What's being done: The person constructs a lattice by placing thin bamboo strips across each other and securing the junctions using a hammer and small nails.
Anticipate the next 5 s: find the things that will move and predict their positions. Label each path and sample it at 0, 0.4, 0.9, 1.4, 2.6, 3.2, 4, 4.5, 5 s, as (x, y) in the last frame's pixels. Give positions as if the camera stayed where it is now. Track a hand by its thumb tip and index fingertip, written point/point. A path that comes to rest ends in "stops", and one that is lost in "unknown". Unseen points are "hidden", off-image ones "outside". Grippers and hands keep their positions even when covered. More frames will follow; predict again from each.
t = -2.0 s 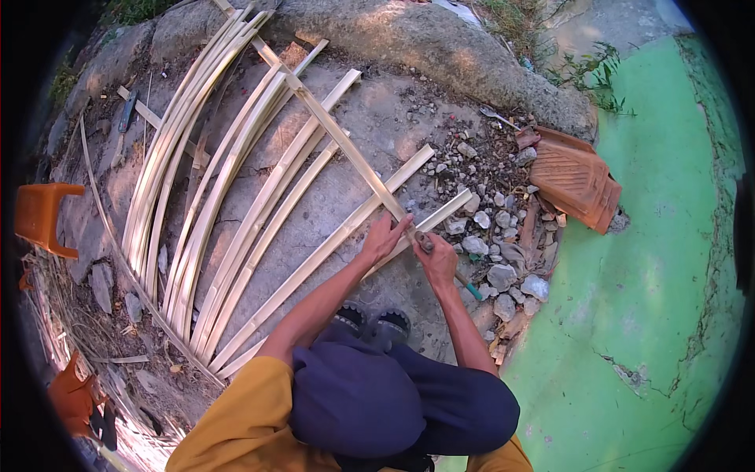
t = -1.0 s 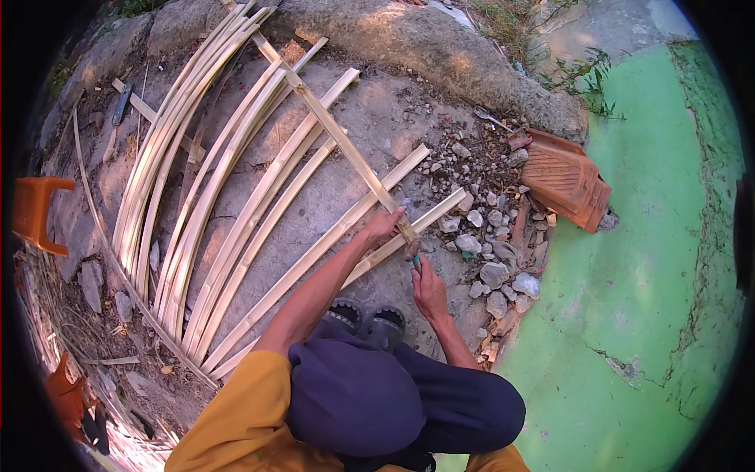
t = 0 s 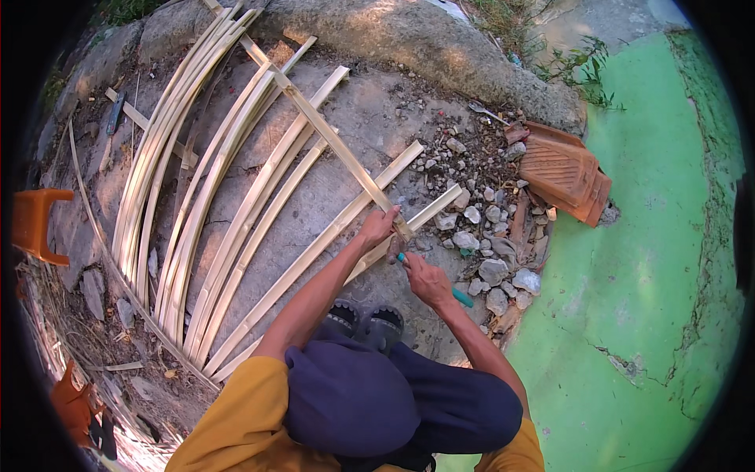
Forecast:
hammer with teal grip: (429, 276) (425, 279) (432, 270) (440, 286) (469, 327) (399, 293) (392, 299) (400, 286) (413, 292)
long straight bamboo strip: (322, 126) (321, 126) (322, 126) (319, 118) (297, 135) stops
left hand: (398, 205)/(394, 226) (395, 203)/(394, 223) (395, 205)/(393, 226) (405, 204)/(392, 202) (373, 225)/(372, 219) (378, 212)/(384, 191) (370, 221)/(367, 220) (369, 218)/(367, 217) (286, 174)/(287, 167)
right hand: (407, 266)/(408, 255) (406, 272)/(405, 262) (415, 261)/(418, 250) (433, 271)/(436, 267) (462, 317)/(466, 307) (379, 287)/(379, 273) (373, 295)/(371, 286) (380, 282)/(380, 270) (395, 284)/(397, 271)

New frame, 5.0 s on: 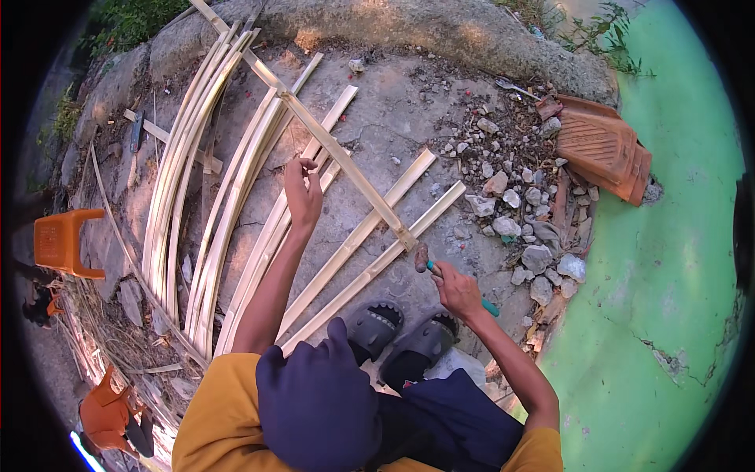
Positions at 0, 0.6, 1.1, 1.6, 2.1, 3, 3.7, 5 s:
hammer with teal grip: (454, 284) (442, 287) (442, 279) (443, 277) (437, 276) (443, 266) (436, 271) (440, 259)
left hand: (315, 170)/(314, 163) (425, 215)/(427, 205) (434, 201)/(427, 195) (428, 202)/(428, 194) (425, 201)/(428, 194) (416, 196)/(418, 186) stops
right hand: (436, 277)/(437, 263) (427, 282)/(428, 268) (425, 282)/(424, 268) (422, 283)/(420, 274) (423, 277)/(422, 268) (428, 264)/(429, 254) (431, 266)/(434, 260) (436, 251)/(443, 250)

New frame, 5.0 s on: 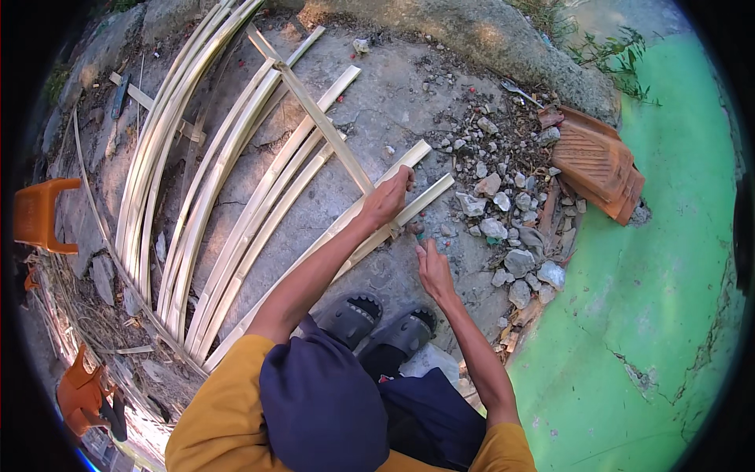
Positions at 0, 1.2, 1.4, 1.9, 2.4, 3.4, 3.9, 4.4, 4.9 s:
hammer with teal grip: (428, 257) (430, 258) (421, 260) (422, 263) (467, 267) (457, 288) stops
thin pale bamboo strip: (321, 242) (321, 242) (321, 242) (321, 242) (321, 242) (317, 252) (331, 250) (337, 254) (337, 256)
left hand: (405, 184)/(408, 176) (400, 178)/(404, 172) (405, 178)/(407, 171) (404, 181)/(408, 177) (397, 185)/(392, 174) (363, 212)/(351, 205) (371, 223)/(369, 222) (374, 233)/(371, 226) (374, 233)/(372, 226)
right hand: (420, 245)/(426, 244) (418, 245)/(423, 244) (411, 245)/(418, 242) (411, 245)/(418, 244) (457, 242)/(462, 242) (426, 216)/(424, 215) (409, 215)/(412, 213) (406, 218)/(411, 216) (404, 218)/(413, 210)

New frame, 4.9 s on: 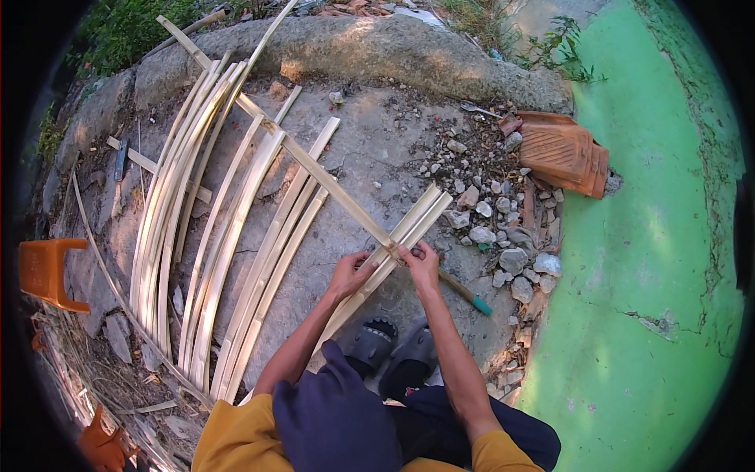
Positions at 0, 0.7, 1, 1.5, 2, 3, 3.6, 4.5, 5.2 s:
left hand: (376, 261)/(373, 257) (376, 257)/(377, 240) (379, 249)/(386, 240) (382, 247)/(386, 239) (386, 249)/(388, 241) (382, 248)/(380, 239) (378, 245)/(377, 238) (381, 248)/(381, 240) (387, 254)/(386, 241)

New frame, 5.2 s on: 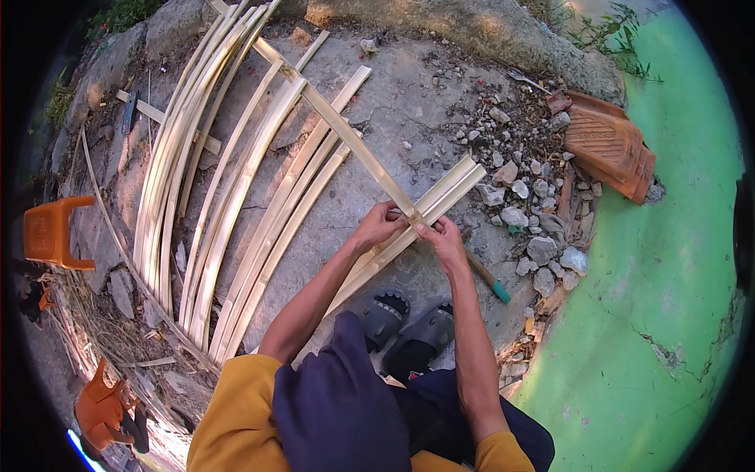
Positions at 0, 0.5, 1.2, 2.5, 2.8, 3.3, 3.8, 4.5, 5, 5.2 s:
hammer with teal grip: (481, 270) (481, 270) (481, 270) (481, 270) (481, 270) (481, 270) (477, 263) (443, 252) (437, 248) (447, 251)
thin pale bamboo strip: (363, 262) (358, 261) (358, 259) (352, 263) (351, 263) (349, 266) (341, 273) stops
thin pale bamboo strip: (372, 269) (366, 267) (370, 266) (362, 271) (360, 271) (350, 282) stops
left hand: (408, 222)/(409, 207) (404, 231)/(405, 205) (401, 226)/(392, 206) (391, 222)/(392, 214) (393, 225)/(392, 214) (399, 250)/(402, 230) (395, 252)/(401, 238) stops
right hand: (417, 223)/(419, 211) (413, 221)/(420, 208) (412, 220)/(433, 209) (413, 220)/(434, 209) (412, 221)/(436, 209) (416, 222)/(449, 211) (477, 259)/(487, 248) (443, 259)/(445, 250) stops

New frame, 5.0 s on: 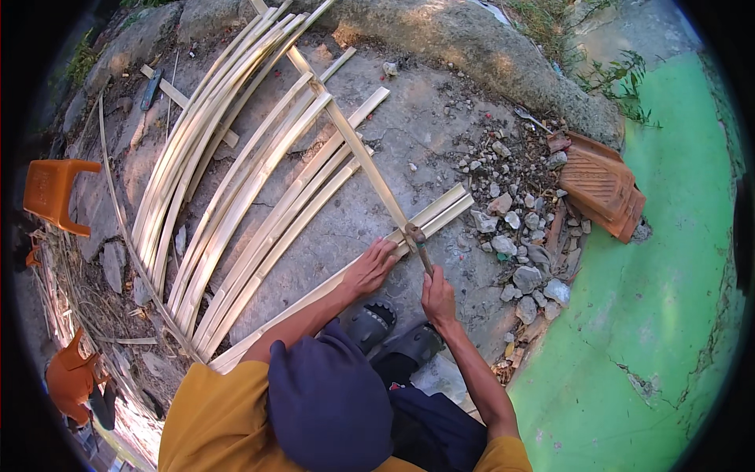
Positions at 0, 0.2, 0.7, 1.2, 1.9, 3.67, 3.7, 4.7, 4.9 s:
hammer with teal grip: (428, 267) (438, 270) (435, 269) (422, 268) (438, 261) (444, 245) (444, 244) (440, 258) (440, 268)
left hand: (390, 265)/(393, 255) (391, 264)/(392, 254) (393, 262)/(391, 254) (392, 261)/(389, 253) (393, 263)/(390, 255) (415, 192)/(402, 191) (416, 192)/(403, 192) (415, 195)/(403, 199) (420, 194)/(408, 196)
right hand: (425, 273)/(429, 265) (430, 275)/(434, 266) (430, 273)/(434, 265) (424, 272)/(429, 268) (430, 268)/(435, 267) (427, 247)/(432, 254) (428, 247)/(433, 255) (433, 269)/(436, 267) (433, 271)/(436, 270)

